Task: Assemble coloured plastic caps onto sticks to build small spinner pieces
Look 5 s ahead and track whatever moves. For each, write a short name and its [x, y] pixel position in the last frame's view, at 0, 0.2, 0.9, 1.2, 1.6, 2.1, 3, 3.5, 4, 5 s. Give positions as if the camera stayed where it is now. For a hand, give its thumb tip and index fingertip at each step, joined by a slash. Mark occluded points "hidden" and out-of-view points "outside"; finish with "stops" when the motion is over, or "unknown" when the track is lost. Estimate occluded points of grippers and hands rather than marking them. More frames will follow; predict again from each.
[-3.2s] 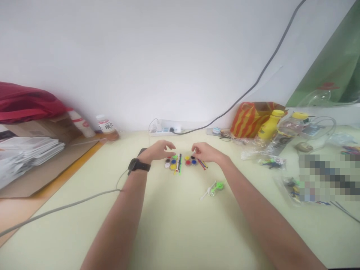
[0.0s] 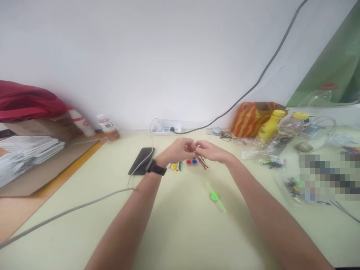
green plastic cap: [214, 197] [214, 197] [214, 194] [215, 195] [204, 169] [198, 141] [198, 141] hidden hidden [192, 168]
green plastic stick: [217, 198] [217, 198] [217, 195] [218, 197] [204, 168] [198, 141] [199, 143] [207, 143] [204, 152] [197, 165]
left hand: [197, 156]/[193, 154] [198, 162]/[195, 160] [191, 168]/[191, 162] [191, 157]/[189, 155] [190, 138]/[191, 142] [199, 145]/[199, 138] [200, 143]/[199, 141] [203, 159]/[200, 157] [200, 171]/[200, 165] [180, 157]/[177, 157]
right hand: [196, 150]/[194, 151] [201, 152]/[200, 151] [213, 193]/[211, 189] [218, 199]/[215, 190] [200, 169]/[203, 169] [195, 138]/[197, 141] [197, 144]/[197, 143] [207, 149]/[204, 147] [200, 157]/[204, 154] [194, 162]/[194, 160]

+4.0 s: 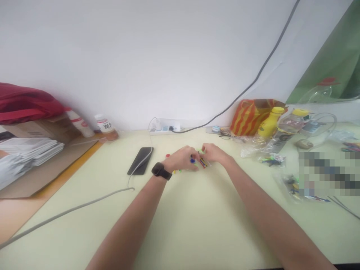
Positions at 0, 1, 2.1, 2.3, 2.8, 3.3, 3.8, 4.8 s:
green plastic stick: [202, 151] [195, 164] [195, 162] [195, 162] hidden hidden hidden hidden
bunch of coloured sticks: [202, 161] [194, 164] stops
clear plastic bag: [292, 186] [292, 186] [292, 186] [267, 176] [224, 158] [218, 149] [241, 129] [251, 145]
left hand: [198, 169]/[199, 164] [179, 157]/[176, 156] [197, 148]/[199, 145] [197, 147]/[200, 144] [199, 150]/[201, 148] [200, 152]/[202, 148] [200, 154]/[203, 149] unknown
right hand: [199, 156]/[202, 153] [193, 161]/[193, 159] unknown

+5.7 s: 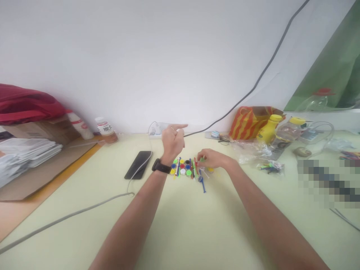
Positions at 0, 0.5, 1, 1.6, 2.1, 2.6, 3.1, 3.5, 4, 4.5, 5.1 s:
blue plastic cap: [201, 179] [201, 179] [205, 181] [201, 140] [198, 143] [198, 150] [198, 161] stops
blue plastic stick: [202, 183] [202, 183] [206, 184] [201, 140] [199, 144] [203, 155] [209, 163] [213, 164] stops
red plastic cap: hidden [212, 166] [212, 166] [212, 166] [212, 166] [212, 166] [214, 160] [214, 156] [205, 143] [205, 143] [205, 160]
red plastic stick: [196, 169] [196, 169] [196, 169] [196, 169] [196, 169] [196, 169] [199, 161] [202, 154] [206, 143] [205, 150] [212, 160]
left hand: [181, 131]/[187, 141] [171, 136]/[179, 128] [171, 128]/[176, 122] [201, 143]/[203, 138] [203, 146]/[199, 143] [202, 155]/[198, 155] [201, 166]/[202, 164] [199, 154]/[200, 154] [207, 147]/[208, 144] [207, 146]/[207, 144] [207, 165]/[208, 164]
right hand: [200, 166]/[198, 163] [217, 166]/[212, 162] [206, 184]/[206, 182] [201, 139]/[200, 141] [200, 144]/[199, 142] [201, 154]/[199, 153] [217, 164]/[214, 161] [217, 159]/[218, 160] [204, 145]/[204, 146] [205, 146]/[206, 145] [215, 157]/[214, 154]

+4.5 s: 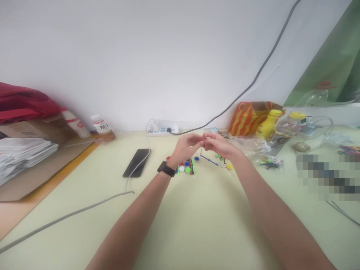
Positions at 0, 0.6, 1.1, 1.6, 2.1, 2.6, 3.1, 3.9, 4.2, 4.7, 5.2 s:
red plastic cap: [202, 140] [203, 157] stops
red plastic stick: [202, 146] [210, 157] stops
green plastic cap: [219, 157] hidden hidden [200, 140] [200, 142] [204, 166] hidden hidden [198, 164] stops
green plastic stick: [221, 159] hidden hidden [201, 139] [201, 142] [209, 153] [207, 155] hidden hidden hidden hidden
white plastic cap: [223, 164] [223, 164] [223, 164] [223, 164] [223, 164] [223, 164] [223, 164] [223, 164] [224, 165] [216, 150] [204, 144]
white plastic stick: [226, 168] [226, 168] [226, 168] [226, 168] [226, 168] [226, 168] [226, 168] [226, 168] [225, 166] [217, 151] [204, 145]
left hand: [205, 143]/[205, 141] [206, 161]/[206, 161] [205, 160]/[208, 159] [204, 143]/[203, 139] [203, 147]/[204, 145] [205, 172]/[206, 170] [202, 168]/[207, 164] [199, 164]/[208, 159] [199, 161]/[204, 154] [206, 157]/[207, 149] [209, 148]/[208, 146]
right hand: [203, 143]/[204, 142] [213, 154]/[212, 151] [217, 147]/[216, 146] [197, 139]/[201, 141] [202, 146]/[203, 145] [212, 158]/[209, 155] [208, 162]/[207, 157] [225, 163]/[223, 162] [226, 168]/[225, 163] [212, 152]/[215, 151] [205, 147]/[205, 145]

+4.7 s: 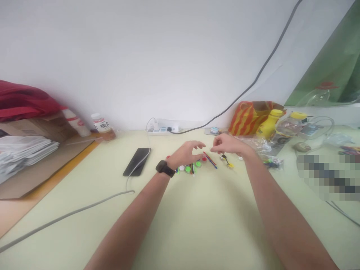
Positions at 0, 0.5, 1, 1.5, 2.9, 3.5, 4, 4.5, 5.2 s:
white plastic cap: [218, 149] [205, 143] [201, 153] [204, 164] hidden hidden hidden hidden [206, 163]
white plastic stick: [218, 150] [206, 144] [210, 143] hidden hidden hidden hidden hidden hidden
black plastic cap: [223, 156] [223, 156] [223, 156] [225, 156] [205, 187] [201, 182] [196, 175] [200, 156] [202, 147]
black plastic stick: [226, 158] [226, 158] [226, 158] [226, 158] [202, 188] [200, 180] [194, 174] [200, 154] [202, 145]
left hand: [207, 157]/[207, 149] [209, 148]/[208, 145] [208, 156]/[205, 156] [206, 166]/[209, 165] [192, 152]/[191, 150] [171, 165]/[170, 155] [174, 165]/[171, 156] [172, 164]/[169, 159] [175, 155]/[172, 150]
right hand: [212, 152]/[216, 150] [205, 147]/[206, 144] [210, 146]/[209, 148] [223, 156]/[222, 154] [205, 183]/[207, 175] [206, 187]/[204, 180] [201, 179]/[200, 174] [201, 166]/[200, 158] [201, 151]/[204, 148]

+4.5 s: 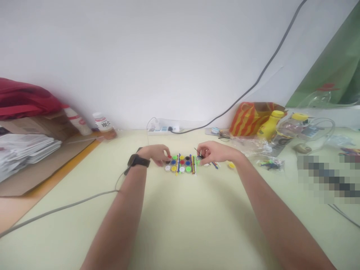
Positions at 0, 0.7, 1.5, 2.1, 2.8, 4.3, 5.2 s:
black plastic cap: [201, 156] [203, 147] [205, 141] [206, 169] [201, 168] stops
black plastic stick: [200, 154] [203, 146] [207, 145] [215, 156] stops
yellow plastic cap: [231, 166] [231, 166] [231, 166] [231, 166] [232, 164] [207, 140] [211, 158]
yellow plastic stick: [227, 163] [227, 163] [227, 163] [227, 163] [229, 161] [207, 139] [214, 141]
left hand: [173, 163]/[170, 158] [176, 154]/[172, 149] [207, 146]/[206, 144] [207, 175]/[208, 175] [199, 175]/[202, 154] [210, 145]/[210, 141] [215, 161]/[211, 160]
right hand: [202, 166]/[201, 158] [201, 151]/[204, 149] [206, 144]/[203, 142] [214, 155]/[212, 151] [233, 168]/[233, 164] [204, 143]/[204, 143] [216, 147]/[211, 144]

